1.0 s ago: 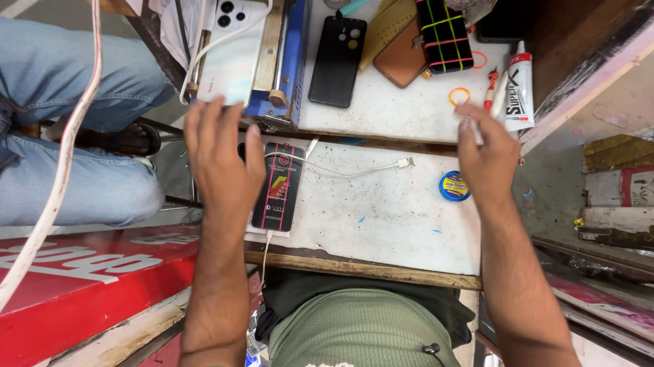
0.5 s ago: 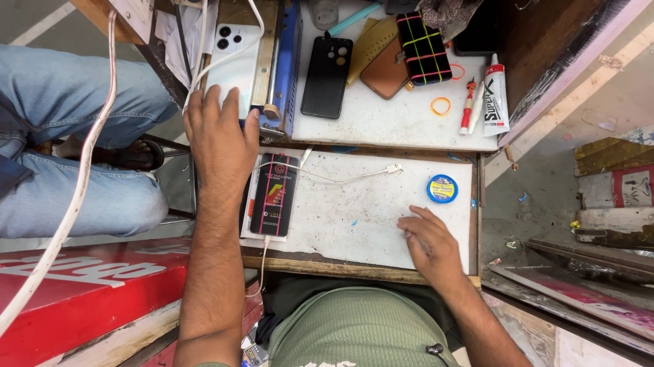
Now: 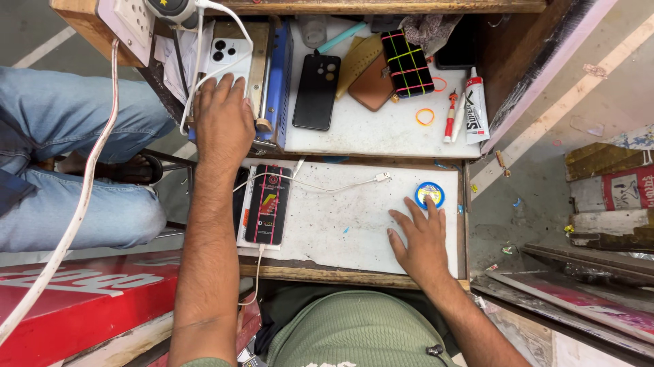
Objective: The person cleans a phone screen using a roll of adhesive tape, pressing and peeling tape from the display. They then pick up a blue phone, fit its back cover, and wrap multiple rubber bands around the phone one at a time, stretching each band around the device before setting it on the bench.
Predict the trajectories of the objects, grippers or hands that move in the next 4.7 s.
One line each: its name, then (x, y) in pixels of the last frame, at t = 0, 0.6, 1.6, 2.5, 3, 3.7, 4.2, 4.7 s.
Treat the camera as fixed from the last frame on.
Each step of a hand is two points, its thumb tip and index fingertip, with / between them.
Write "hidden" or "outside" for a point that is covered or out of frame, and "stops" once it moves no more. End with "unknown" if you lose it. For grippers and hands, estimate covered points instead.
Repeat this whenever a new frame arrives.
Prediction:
left hand: (251, 96)/(242, 72) (250, 91)/(244, 69) (249, 117)/(238, 91) (251, 110)/(239, 84) (252, 109)/(241, 83) (250, 109)/(239, 83) (249, 115)/(238, 90) (249, 115)/(239, 91)
right hand: (392, 232)/(394, 213) (397, 230)/(394, 219) (414, 211)/(420, 192) (412, 209)/(419, 188) (413, 208)/(419, 185) (356, 217)/(356, 202) (348, 218)/(345, 197) (363, 242)/(358, 233)

